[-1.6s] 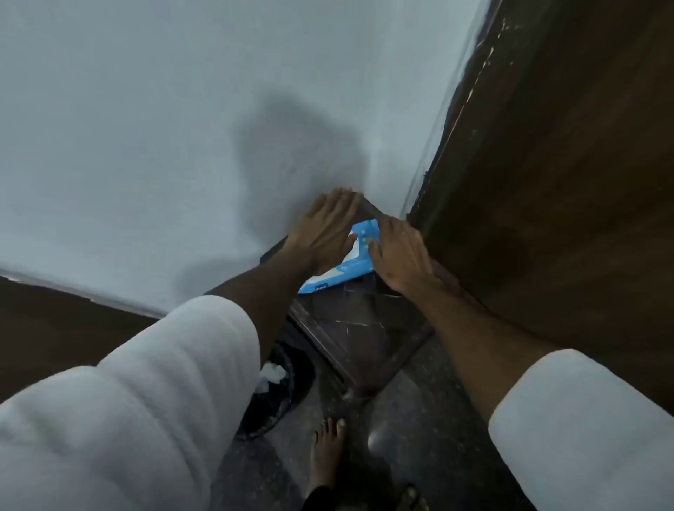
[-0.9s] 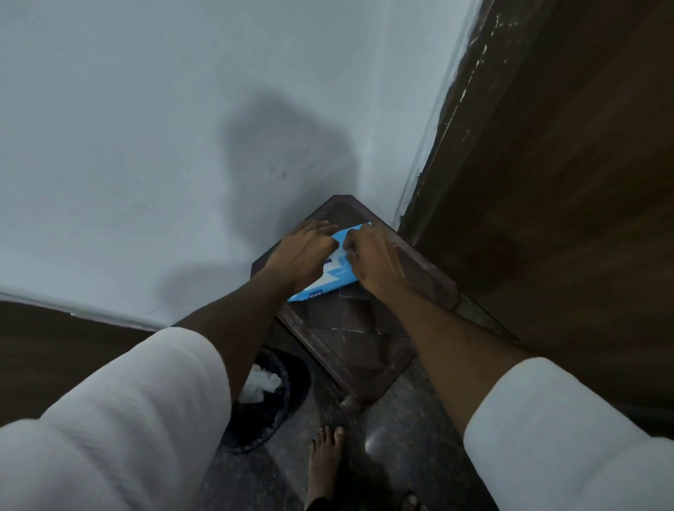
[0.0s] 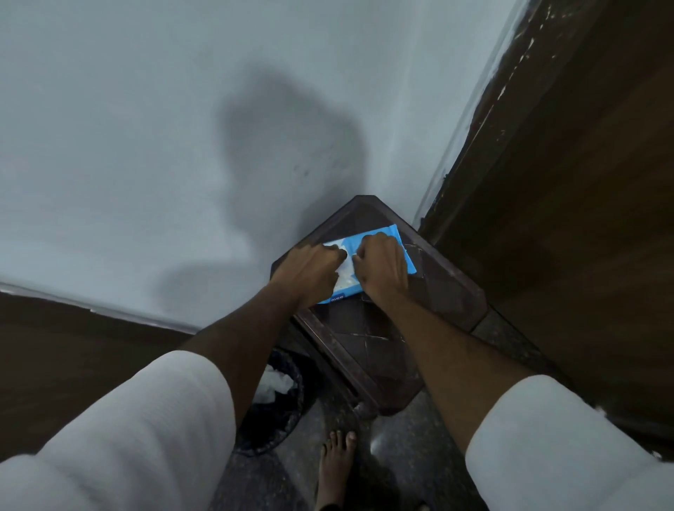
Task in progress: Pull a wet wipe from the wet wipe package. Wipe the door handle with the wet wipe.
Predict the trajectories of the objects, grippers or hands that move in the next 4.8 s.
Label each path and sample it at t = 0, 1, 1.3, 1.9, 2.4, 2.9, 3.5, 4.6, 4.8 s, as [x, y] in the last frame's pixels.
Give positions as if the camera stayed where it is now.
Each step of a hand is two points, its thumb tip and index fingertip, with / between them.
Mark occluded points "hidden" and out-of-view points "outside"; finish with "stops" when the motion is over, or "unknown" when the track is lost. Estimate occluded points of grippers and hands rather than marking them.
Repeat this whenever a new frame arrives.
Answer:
white wet wipe: hidden [411, 235] [496, 193] hidden hidden outside outside outside outside
left hand: [331, 273]/[332, 261] [350, 285]/[347, 255] [454, 237]/[433, 187] unknown
right hand: [354, 249]/[363, 242] [443, 226]/[457, 231] [530, 171]/[556, 179] unknown

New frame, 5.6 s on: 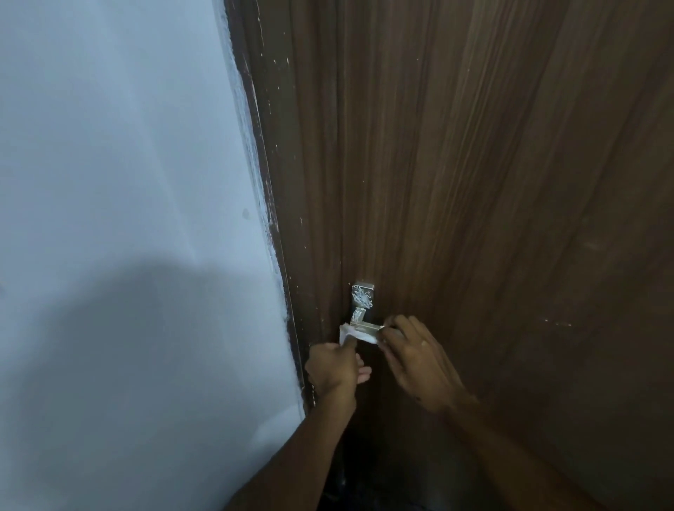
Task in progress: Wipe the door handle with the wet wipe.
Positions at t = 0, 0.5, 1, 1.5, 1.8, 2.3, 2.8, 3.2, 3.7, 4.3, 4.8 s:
white wet wipe: [356, 335] [368, 320] [359, 324] [369, 329] [368, 302] [351, 301] [352, 289] [348, 266] [350, 308] [409, 327] [398, 330]
left hand: [353, 339]/[355, 351] [365, 313]/[368, 306] [357, 318]/[360, 316] [356, 336]/[355, 312] [370, 311]/[360, 291] [361, 329]/[358, 309] [366, 323]/[356, 297] [363, 307]/[348, 274] [356, 324]/[355, 305] [398, 354]/[406, 333] [378, 362]/[392, 328]
right hand: [382, 347]/[380, 338] [371, 322]/[373, 321] [356, 321]/[354, 316] [386, 339]/[379, 324] [387, 325]/[378, 304] [370, 335]/[359, 311] [375, 324]/[364, 298] [365, 308]/[354, 280] [374, 329]/[356, 312] [419, 342]/[413, 336] [402, 337]/[405, 328]

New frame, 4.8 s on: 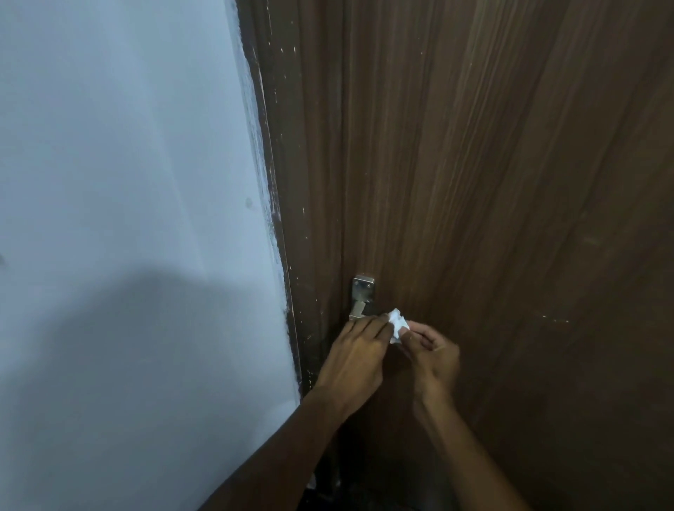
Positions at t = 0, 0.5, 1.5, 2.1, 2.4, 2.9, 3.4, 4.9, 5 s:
white wet wipe: [397, 325] [353, 318] [356, 313] [354, 311] [357, 288] [353, 290] [355, 292] [390, 333] [392, 335]
left hand: [376, 356]/[391, 321] [356, 337]/[346, 312] [346, 316]/[357, 302] [342, 322]/[353, 312] [344, 323]/[355, 312] [343, 327]/[351, 310] [343, 333]/[352, 314] [358, 315]/[352, 316] [358, 316]/[352, 316]
right hand: [401, 331]/[404, 323] [356, 316]/[350, 293] [362, 329]/[361, 309] [361, 302]/[349, 283] [368, 321]/[359, 309] [366, 321]/[349, 301] [366, 325]/[347, 295] [392, 322]/[399, 322] [396, 321]/[397, 322]

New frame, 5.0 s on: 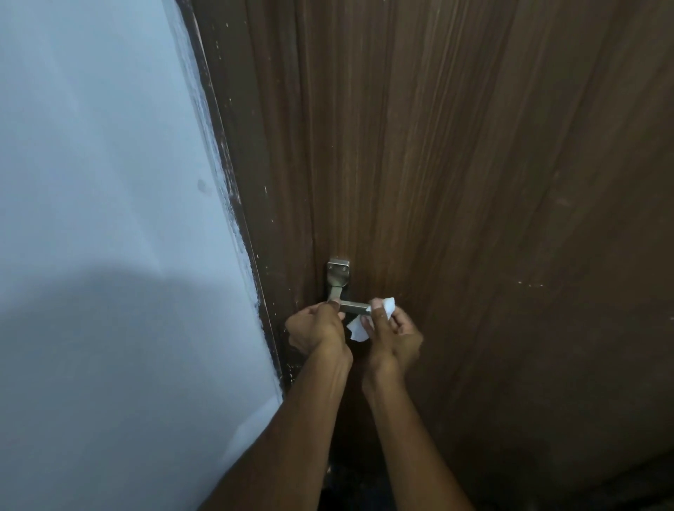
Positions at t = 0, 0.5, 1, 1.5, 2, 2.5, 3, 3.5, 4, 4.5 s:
white wet wipe: [373, 318] [372, 321] [373, 318] [380, 308] [335, 306] [322, 314] [331, 296] [333, 311] [347, 310] [372, 317]
left hand: [336, 302]/[330, 303] [330, 305]/[327, 306] [331, 304]/[327, 306] [331, 303]/[327, 306] [320, 364]/[331, 359] [320, 332]/[315, 304] [328, 318]/[326, 297] [323, 326]/[328, 304] [340, 309]/[324, 310] [355, 312]/[359, 310]
right hand: [376, 303]/[376, 303] [383, 307]/[376, 303] [392, 307]/[382, 308] [386, 301]/[381, 294] [347, 288]/[349, 275] [334, 311]/[319, 298] [339, 306]/[339, 296] [369, 316]/[340, 304] [344, 308]/[345, 298] [377, 317]/[376, 312]

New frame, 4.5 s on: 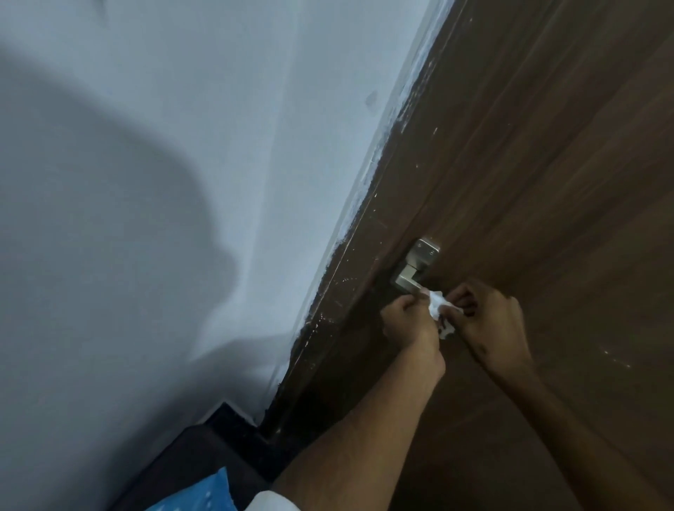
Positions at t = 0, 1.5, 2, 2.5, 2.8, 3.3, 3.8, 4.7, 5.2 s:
white wet wipe: [440, 309] hidden hidden [438, 327] [465, 316] [443, 308] [423, 303] [445, 328] [445, 334]
left hand: [424, 296]/[431, 296] [418, 275]/[376, 290] [420, 276]/[404, 282] [418, 277]/[407, 291] [419, 278]/[411, 291] [418, 279]/[408, 290] [418, 278]/[408, 289] [378, 345]/[385, 353] [321, 374]/[328, 380]

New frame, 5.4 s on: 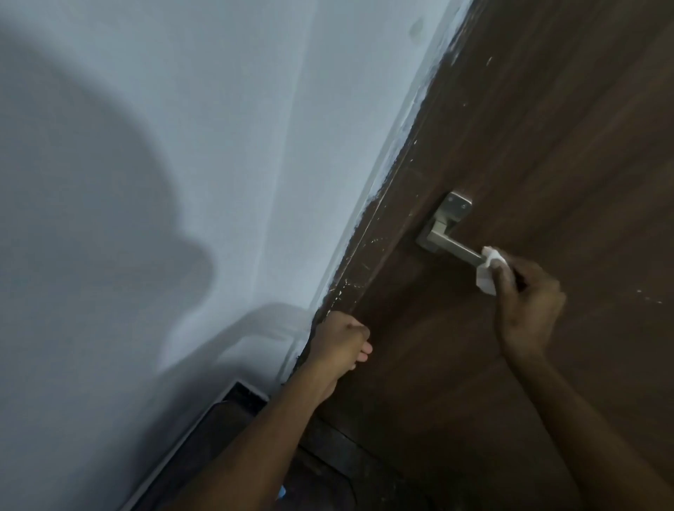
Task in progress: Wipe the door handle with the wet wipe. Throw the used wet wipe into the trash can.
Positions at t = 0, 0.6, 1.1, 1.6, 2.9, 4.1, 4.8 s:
white wet wipe: [490, 271] [468, 243] [472, 241] [475, 239] [448, 239] [555, 81] hidden
left hand: [363, 328]/[372, 334] [446, 237]/[450, 224] [440, 234]/[443, 198] [447, 251]/[466, 221] [436, 266]/[456, 228] [549, 51]/[540, 72] unknown
right hand: [497, 259]/[495, 252] [470, 233]/[472, 228] [447, 228]/[441, 222] [501, 249]/[485, 238] [417, 295]/[431, 253] [572, 90]/[562, 79] unknown

